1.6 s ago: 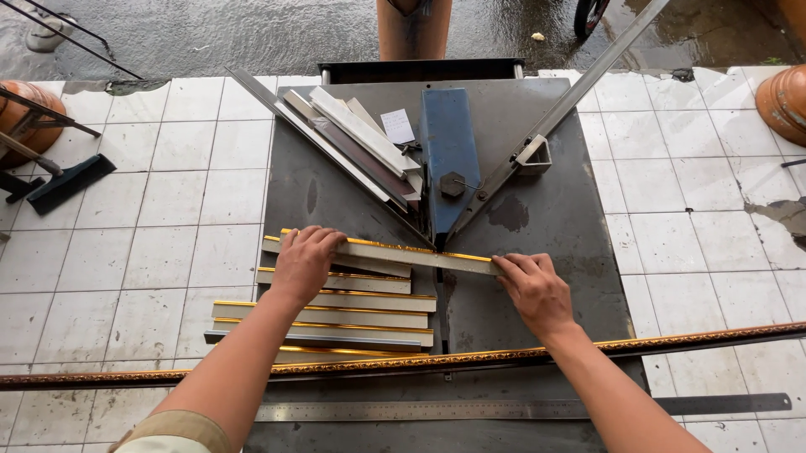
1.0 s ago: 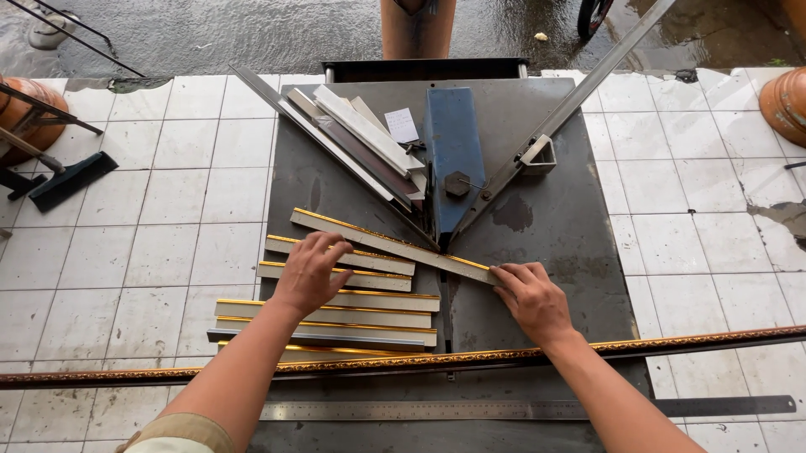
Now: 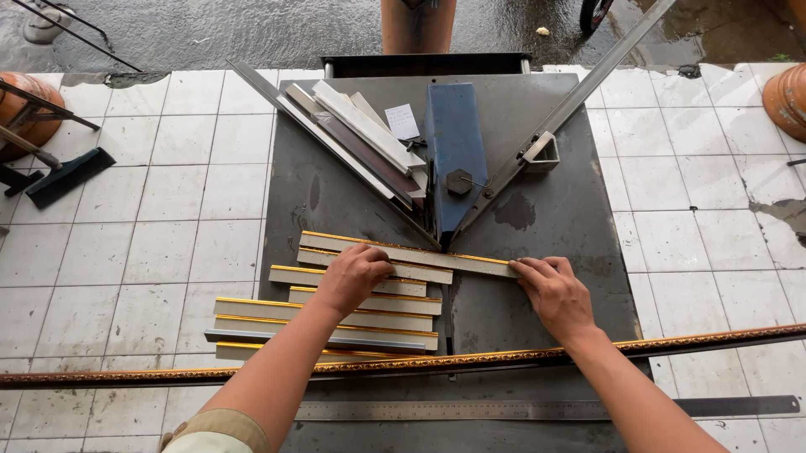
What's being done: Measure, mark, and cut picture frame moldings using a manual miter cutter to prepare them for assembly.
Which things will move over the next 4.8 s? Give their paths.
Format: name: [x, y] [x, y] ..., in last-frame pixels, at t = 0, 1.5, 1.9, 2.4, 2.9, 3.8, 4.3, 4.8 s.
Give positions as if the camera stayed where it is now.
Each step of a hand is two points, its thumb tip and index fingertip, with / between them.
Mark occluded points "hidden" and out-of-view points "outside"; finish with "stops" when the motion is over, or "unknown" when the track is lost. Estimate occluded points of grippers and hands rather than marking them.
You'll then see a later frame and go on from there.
long gold-edged grey molding strip: [409, 254] [293, 330] [303, 331] stops
short gold-edged grey molding strip: [375, 266] [362, 269] [362, 266] [340, 305] hidden hidden hidden hidden
long ornate gold and brown molding: [419, 364] [419, 364] [419, 364] [419, 364] [398, 364] [412, 374] [393, 386] [396, 382]
left hand: [388, 275]/[388, 273] [256, 344]/[259, 318] [323, 348]/[326, 330] [279, 357]/[282, 337] [287, 334]/[318, 369] [354, 395]/[381, 396] [307, 408]/[312, 400] [329, 417]/[317, 384]
right hand: [520, 279]/[515, 264] [394, 347]/[393, 327] [391, 282]/[368, 253] [384, 300]/[364, 302] [343, 342]/[346, 310] [424, 336]/[406, 324] [336, 373]/[312, 350] [325, 369]/[334, 362]

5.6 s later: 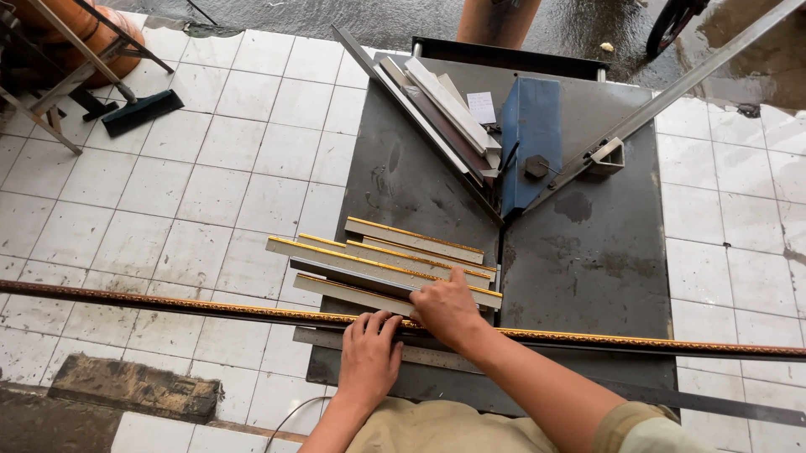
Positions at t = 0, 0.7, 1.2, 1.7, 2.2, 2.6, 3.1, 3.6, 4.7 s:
long gold-edged grey molding strip: [380, 272] [380, 272] [380, 272] [380, 272] [380, 272] [384, 274] [378, 291] stops
short gold-edged grey molding strip: [414, 240] [414, 240] [414, 240] [414, 240] [414, 240] [417, 243] [409, 263] [415, 255] [415, 255]
short gold-edged grey molding strip: [428, 258] [428, 258] [428, 258] [428, 258] [428, 258] [434, 262] [424, 278] [431, 273] [431, 273]
medium gold-edged grey molding strip: [393, 260] [393, 260] [393, 260] [393, 260] [393, 260] [396, 265] [390, 281] stops
black molding strip: [382, 284] [382, 284] [382, 284] [382, 284] [382, 284] [382, 284] [376, 307] stops
gold-edged grey molding with dark back: [382, 301] [382, 301] [388, 303] [381, 305] [460, 231] [468, 229] [452, 205] [455, 204] [451, 181]
left hand: [398, 344]/[399, 320] [374, 332]/[389, 318] [428, 343]/[422, 324] [441, 354]/[437, 332] [471, 305]/[464, 272] [463, 276]/[444, 248] [461, 281]/[435, 257] [496, 274]/[486, 240] [481, 248]/[484, 204]
right hand: [417, 307]/[428, 311] [533, 344]/[534, 335] [493, 334]/[493, 329] [472, 332]/[481, 320] [561, 289]/[544, 302] [546, 283]/[528, 288] [514, 258]/[510, 248] [588, 255]/[589, 264] [589, 252]/[594, 269]

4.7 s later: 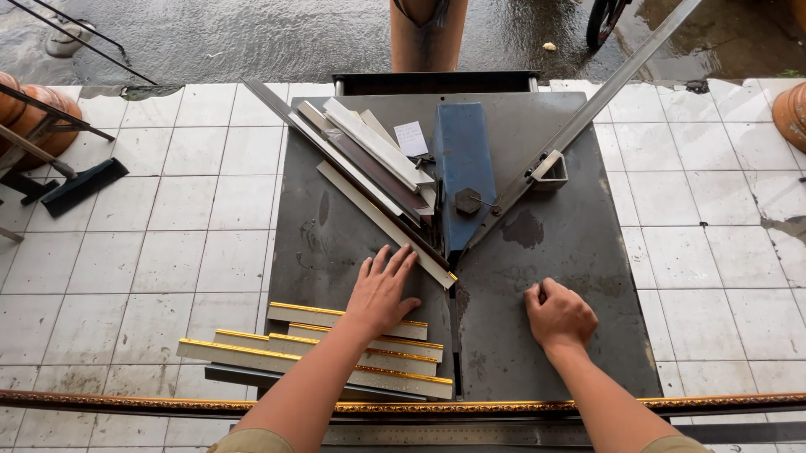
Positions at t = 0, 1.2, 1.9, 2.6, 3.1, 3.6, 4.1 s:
gold-edged grey molding with dark back: [387, 224] [393, 232] [393, 224] [393, 229] [379, 260] [430, 338] [331, 396]
left hand: [417, 305]/[414, 253] [422, 307]/[415, 253] [405, 288]/[413, 243] [407, 296]/[415, 250] [409, 287]/[415, 271] [498, 360]/[524, 347] outside/[373, 443]
right hand: [537, 289]/[547, 308] [538, 293]/[546, 310] [536, 288]/[545, 304] [538, 291]/[546, 307] [544, 306]/[541, 323] [592, 342]/[573, 370] [540, 432]/[520, 419]

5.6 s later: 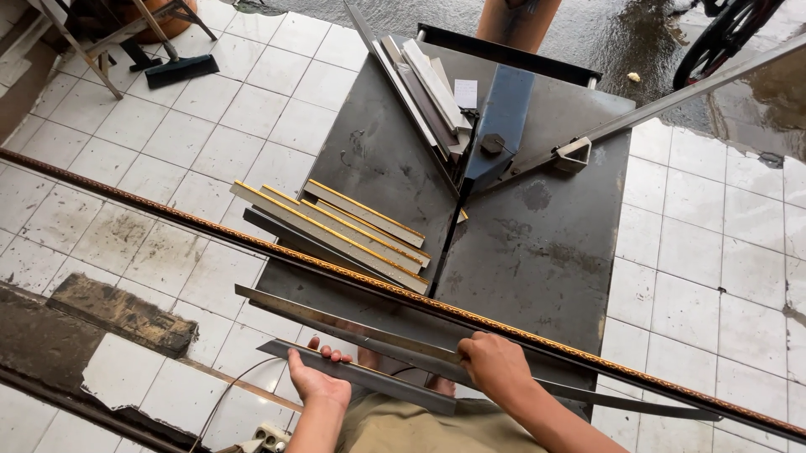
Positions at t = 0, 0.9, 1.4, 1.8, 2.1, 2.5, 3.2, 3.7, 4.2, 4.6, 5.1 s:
gold-edged grey molding with dark back: [356, 375] [355, 264] [342, 240] [339, 228] [340, 225] [358, 218] [369, 251] [361, 250] stops
long steel ruler: [463, 365] [465, 333] [457, 314] [448, 310] [451, 308] [470, 303] [497, 331] [483, 323] stops
thin black pen: hidden hidden hidden hidden [462, 88] [462, 219] [441, 290] [442, 286] [440, 282] stops
left hand: [292, 350]/[316, 341] [260, 236]/[306, 248] [263, 214]/[303, 221] [264, 205]/[305, 209] [267, 203]/[306, 205] [288, 181]/[332, 191] [329, 231]/[346, 223] [287, 214]/[335, 221] [286, 211]/[331, 217] [285, 212]/[331, 217] [289, 214]/[337, 224]
right hand: [468, 359]/[469, 362] [490, 335]/[516, 352] [501, 242]/[496, 259] [469, 113]/[482, 104] [471, 68]/[470, 80] [450, 210]/[437, 209] [436, 303]/[441, 314] [423, 296]/[437, 312] [425, 294]/[432, 309] [427, 294]/[435, 311] [431, 294]/[444, 311]

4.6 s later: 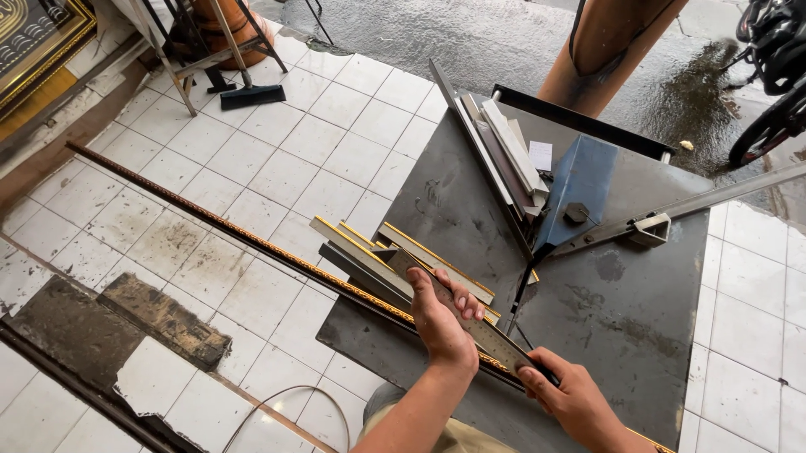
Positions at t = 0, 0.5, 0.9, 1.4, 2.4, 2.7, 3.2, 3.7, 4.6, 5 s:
left hand: [406, 272]/[446, 282] [409, 274]/[452, 290] [407, 275]/[457, 291] [410, 272]/[455, 288] [413, 272]/[459, 291] stops

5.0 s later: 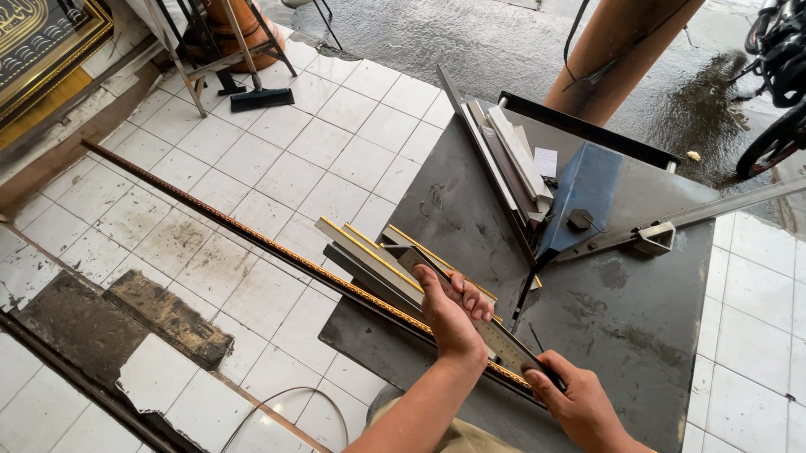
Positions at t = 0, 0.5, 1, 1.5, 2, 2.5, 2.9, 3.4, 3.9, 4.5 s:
gold-edged grey molding with dark back: [466, 313] [465, 314] [463, 313] [460, 312] [469, 315] [449, 288] [450, 278] [454, 286] [454, 293] [453, 296]
long steel ruler: [562, 398] [561, 399] [559, 400] [566, 403] [578, 409] [542, 372] [541, 358] [545, 367] [547, 377] [546, 384]
thin black pen: [547, 357] [546, 358] [544, 357] [616, 336] [622, 349] [595, 323] [576, 320] [578, 328] [578, 336] [578, 340]
left hand: [413, 270]/[460, 294] [410, 271]/[458, 293] [407, 270]/[454, 293] [383, 261]/[430, 282] [387, 266]/[434, 286] [370, 237]/[415, 260] [373, 226]/[418, 247] [376, 232]/[419, 254] [375, 238]/[416, 261] [373, 242]/[414, 265]
right hand: [528, 370]/[536, 386] [526, 369]/[535, 386] [531, 369]/[530, 382] [614, 337]/[599, 313] [617, 349]/[603, 337] [582, 315]/[578, 323] [553, 309]/[539, 297] [550, 330]/[542, 330] [543, 340]/[543, 343] [540, 346]/[540, 350]

